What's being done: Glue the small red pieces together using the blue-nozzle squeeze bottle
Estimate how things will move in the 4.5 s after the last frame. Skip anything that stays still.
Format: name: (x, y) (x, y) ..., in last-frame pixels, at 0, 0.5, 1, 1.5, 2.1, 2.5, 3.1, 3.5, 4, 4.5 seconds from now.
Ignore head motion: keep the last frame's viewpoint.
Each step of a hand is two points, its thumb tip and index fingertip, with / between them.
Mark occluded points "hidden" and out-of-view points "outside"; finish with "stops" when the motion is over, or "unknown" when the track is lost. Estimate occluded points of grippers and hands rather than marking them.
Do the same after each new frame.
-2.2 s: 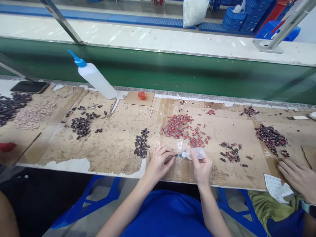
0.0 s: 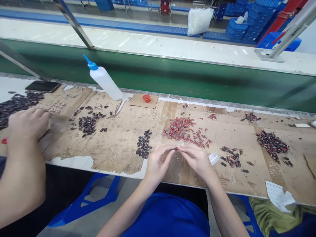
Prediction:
small squeeze bottle with blue nozzle: (212, 159) (212, 159) (212, 159) (212, 159) (212, 159) (210, 161) (203, 161) (199, 160) stops
small black plastic piece: (176, 149) (178, 153) (180, 155) (184, 157) (222, 159) hidden hidden hidden hidden hidden
small red piece: (177, 148) (179, 153) (181, 154) (185, 157) (224, 158) hidden hidden hidden hidden hidden
left hand: (173, 151)/(177, 149) (176, 155)/(178, 154) (177, 156)/(180, 156) (182, 159)/(183, 159) (147, 133)/(149, 133) (157, 140)/(161, 141) (176, 162)/(180, 158) (175, 161)/(178, 158) stops
right hand: (180, 151)/(175, 150) (180, 154)/(176, 153) (180, 157)/(178, 155) (185, 159)/(183, 155) (225, 161)/(225, 158) (204, 154)/(211, 152) (201, 155)/(199, 158) (196, 156)/(194, 159) stops

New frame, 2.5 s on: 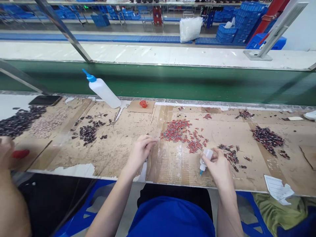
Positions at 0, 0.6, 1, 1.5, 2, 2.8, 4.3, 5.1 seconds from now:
small squeeze bottle with blue nozzle: (206, 159) (198, 158) (194, 158) (195, 157) (194, 158) (203, 161) stops
small black plastic piece: hidden (177, 161) (178, 161) (178, 161) (178, 160) (170, 156) (165, 149) (162, 148)
small red piece: hidden hidden hidden hidden hidden hidden (173, 143) (164, 147)
left hand: (155, 142)/(159, 144) (175, 163)/(178, 159) (174, 162)/(176, 158) (174, 162)/(176, 160) (174, 161)/(176, 161) (165, 156)/(168, 157) (162, 151)/(166, 149) (159, 150)/(163, 148)
right hand: (201, 153)/(208, 150) (197, 153)/(196, 157) (193, 155)/(192, 158) (194, 154)/(192, 159) (194, 155)/(192, 159) (184, 139)/(184, 140) (173, 144)/(173, 145) (165, 147)/(162, 148)

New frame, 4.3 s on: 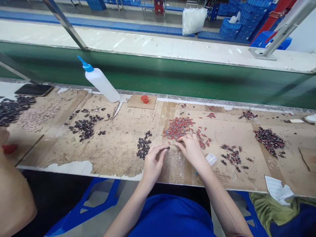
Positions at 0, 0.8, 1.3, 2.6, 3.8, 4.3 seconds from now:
small squeeze bottle with blue nozzle: (209, 161) (209, 161) (209, 161) (209, 161) (196, 156) (193, 156)
small red piece: (175, 142) (167, 146) (172, 151) hidden hidden hidden
left hand: (165, 150)/(169, 148) (163, 149)/(166, 147) (169, 153)/(171, 152) (147, 140)/(154, 140) (171, 158)/(175, 154) (171, 158)/(175, 155)
right hand: (176, 143)/(176, 144) (169, 146)/(165, 147) (174, 152)/(168, 149) (211, 154)/(219, 151) (192, 152)/(192, 160) (189, 153)/(187, 157)

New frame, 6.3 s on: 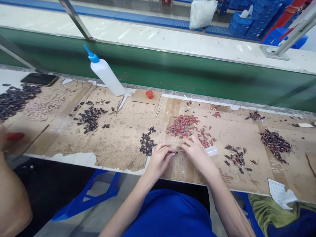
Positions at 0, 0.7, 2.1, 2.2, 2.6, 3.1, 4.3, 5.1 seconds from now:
small squeeze bottle with blue nozzle: (210, 152) (210, 152) (210, 152) (210, 152) (210, 152) (208, 154) (204, 154) (201, 153)
small black plastic piece: (176, 152) (179, 155) (191, 160) (199, 158) hidden hidden hidden hidden
small red piece: hidden (185, 152) (192, 160) (200, 157) hidden hidden hidden hidden
left hand: (172, 153)/(175, 153) (175, 158)/(179, 155) (189, 165)/(191, 161) (191, 164)/(192, 153) (154, 144)/(157, 145) (174, 153)/(176, 155) (176, 156)/(179, 155) (177, 156)/(179, 155)
right hand: (181, 148)/(178, 149) (187, 151)/(185, 151) (194, 162)/(190, 160) (203, 161)/(200, 158) (224, 153)/(229, 151) (208, 148)/(210, 147) (200, 149)/(200, 154) (196, 149)/(194, 153)

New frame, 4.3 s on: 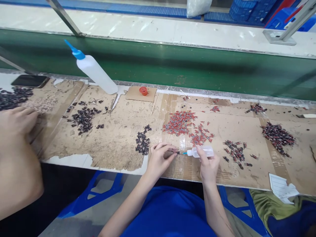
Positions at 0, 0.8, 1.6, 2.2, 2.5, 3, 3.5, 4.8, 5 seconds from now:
small squeeze bottle with blue nozzle: (200, 152) (197, 151) (198, 152) (205, 155) stops
left hand: (174, 154)/(177, 152) (174, 154)/(176, 152) (174, 154)/(176, 152) (175, 153)/(178, 153) (173, 151)/(175, 150) (175, 151)/(178, 147) (178, 154)/(182, 151) (146, 138)/(149, 142) (150, 139)/(152, 143)
right hand: (197, 146)/(197, 151) (193, 146)/(192, 150) (194, 146)/(193, 150) (203, 144)/(207, 141) (191, 137)/(190, 141) (184, 147)/(183, 145) (182, 150)/(181, 151) (214, 148)/(221, 146) (203, 146)/(212, 144)

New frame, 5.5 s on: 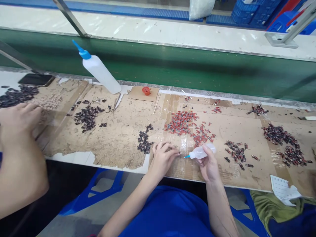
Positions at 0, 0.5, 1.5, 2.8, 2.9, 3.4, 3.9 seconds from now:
small squeeze bottle with blue nozzle: (202, 151) (199, 151) (196, 151) (206, 153) (215, 155) (212, 161) (214, 159)
left hand: (177, 154)/(180, 153) (175, 154)/(177, 148) (175, 154)/(177, 150) (176, 154)/(177, 152) (176, 154)/(177, 150) (176, 135)/(179, 135) (180, 137)/(184, 139)
right hand: (202, 144)/(199, 148) (194, 147)/(193, 153) (191, 147)/(190, 152) (203, 148)/(201, 152) (211, 150)/(210, 152) (204, 163)/(208, 158) (198, 157)/(201, 154)

